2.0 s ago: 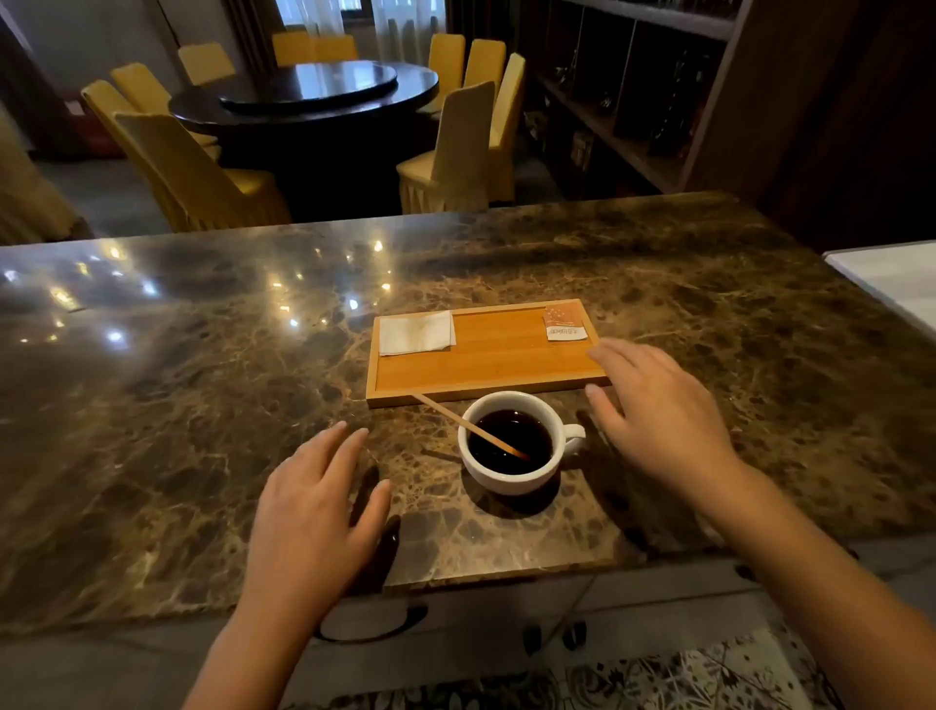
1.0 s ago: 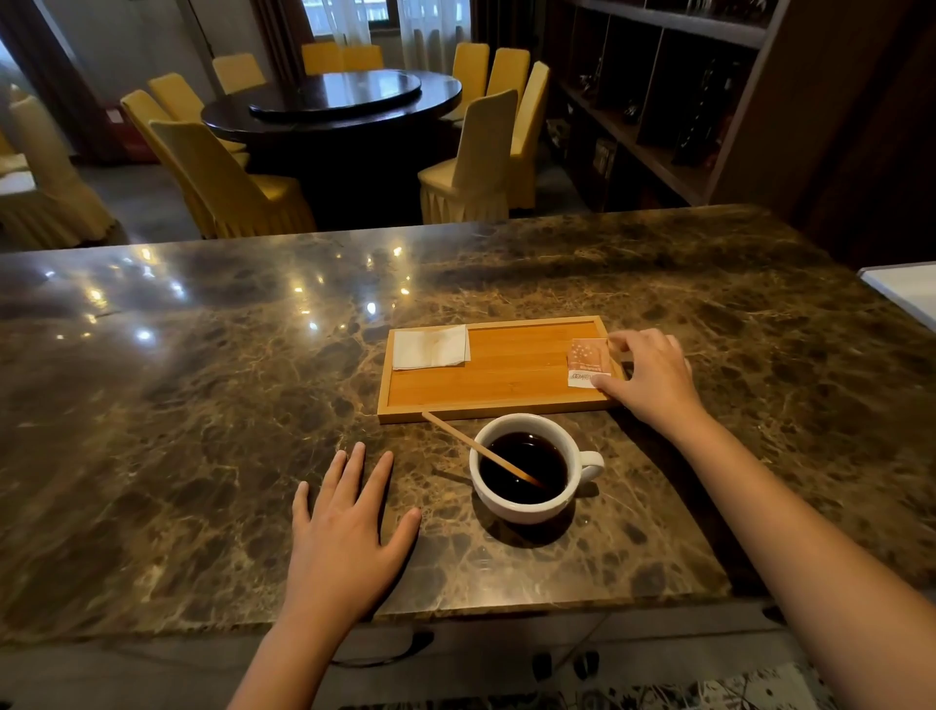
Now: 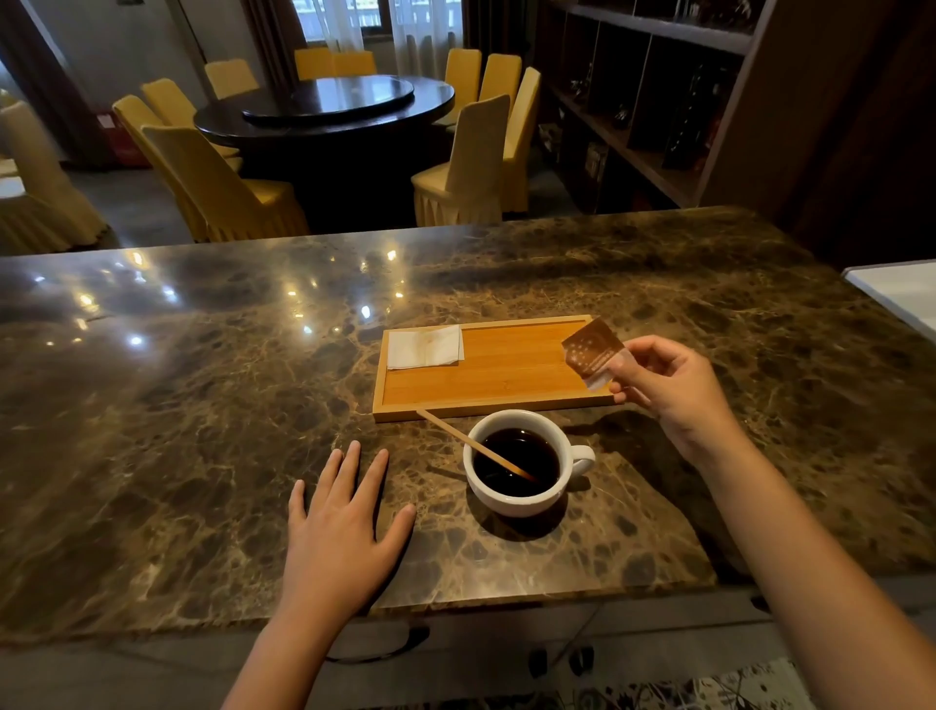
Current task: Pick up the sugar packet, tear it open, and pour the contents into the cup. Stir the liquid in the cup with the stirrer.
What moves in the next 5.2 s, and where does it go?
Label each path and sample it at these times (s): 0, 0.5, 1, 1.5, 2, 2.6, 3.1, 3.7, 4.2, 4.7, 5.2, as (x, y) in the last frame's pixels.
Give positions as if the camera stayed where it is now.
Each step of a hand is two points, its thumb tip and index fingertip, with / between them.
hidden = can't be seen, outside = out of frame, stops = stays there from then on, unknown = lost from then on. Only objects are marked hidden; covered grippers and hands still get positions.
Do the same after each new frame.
brown and white sugar packet: (595, 353) (546, 400) (539, 418) (545, 422) (556, 395) (580, 354) (569, 355) (564, 342) stops
wooden stirrer: (475, 444) (475, 444) (475, 444) (475, 444) (475, 444) (475, 444) (475, 444) (475, 444) (475, 444) (521, 408) (561, 451)
right hand: (608, 359)/(608, 351) (568, 386)/(556, 381) (558, 397)/(546, 392) (563, 403)/(551, 399) (579, 386)/(574, 385) (594, 359)/(594, 354) (572, 360)/(567, 340) (563, 354)/(555, 338) (441, 422)/(432, 392) (500, 375)/(500, 371) (588, 430)/(573, 424)

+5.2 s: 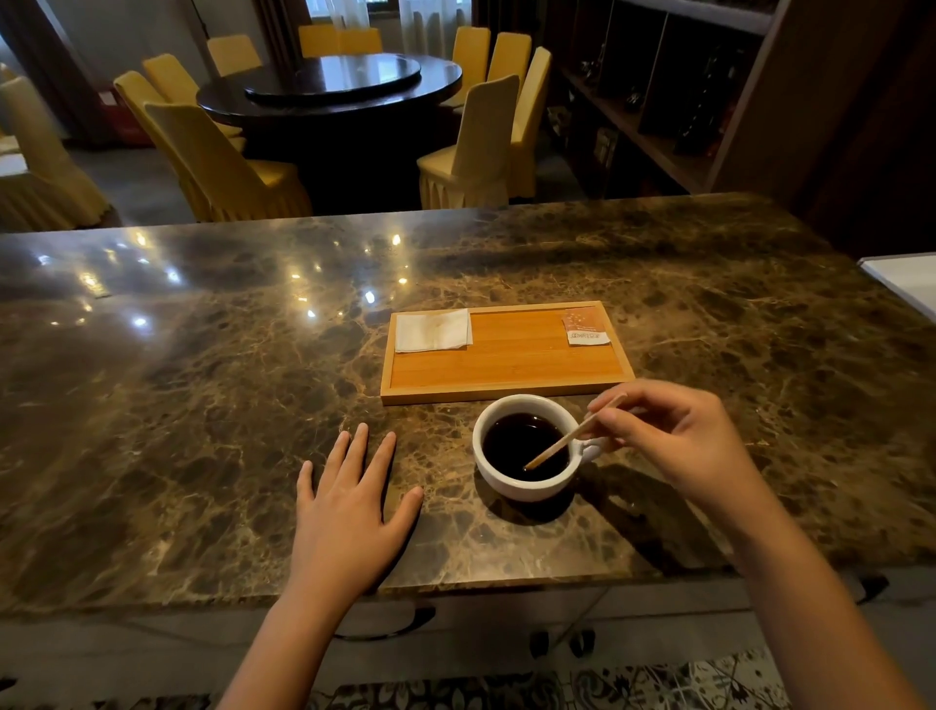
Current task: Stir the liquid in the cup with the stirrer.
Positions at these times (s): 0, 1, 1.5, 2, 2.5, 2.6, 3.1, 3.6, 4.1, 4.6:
wooden stirrer: (570, 436) (555, 426) (576, 443) (579, 431) (556, 437) (557, 429) (574, 449) (629, 399) (593, 323) (444, 315)
right hand: (600, 415)/(585, 409) (583, 413)/(563, 410) (601, 424)/(580, 425) (596, 426)/(578, 425) (585, 422)/(563, 415) (588, 421)/(565, 412) (607, 429)/(591, 423) (680, 365)/(658, 360) (612, 297)/(601, 278) (454, 302)/(440, 291)

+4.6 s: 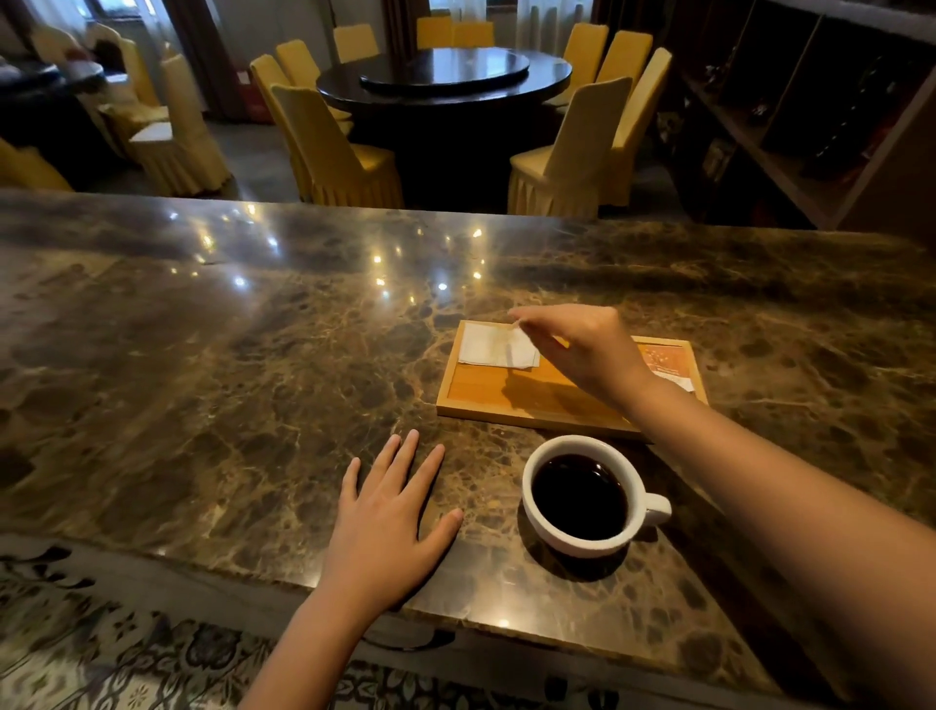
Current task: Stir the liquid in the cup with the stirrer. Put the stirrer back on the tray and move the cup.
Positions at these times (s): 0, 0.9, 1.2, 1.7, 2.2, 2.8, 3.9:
wooden stirrer: (513, 335) (490, 377) stops
white coffee cup: (584, 496) (584, 496) (584, 496) (584, 496) (578, 493) (603, 379) (599, 351)
right hand: (526, 324)/(513, 310) (496, 408)/(490, 397) (526, 372)/(515, 362) (649, 470)/(623, 471) (640, 492)/(634, 521) (665, 379)/(654, 404) (654, 341)/(638, 355)

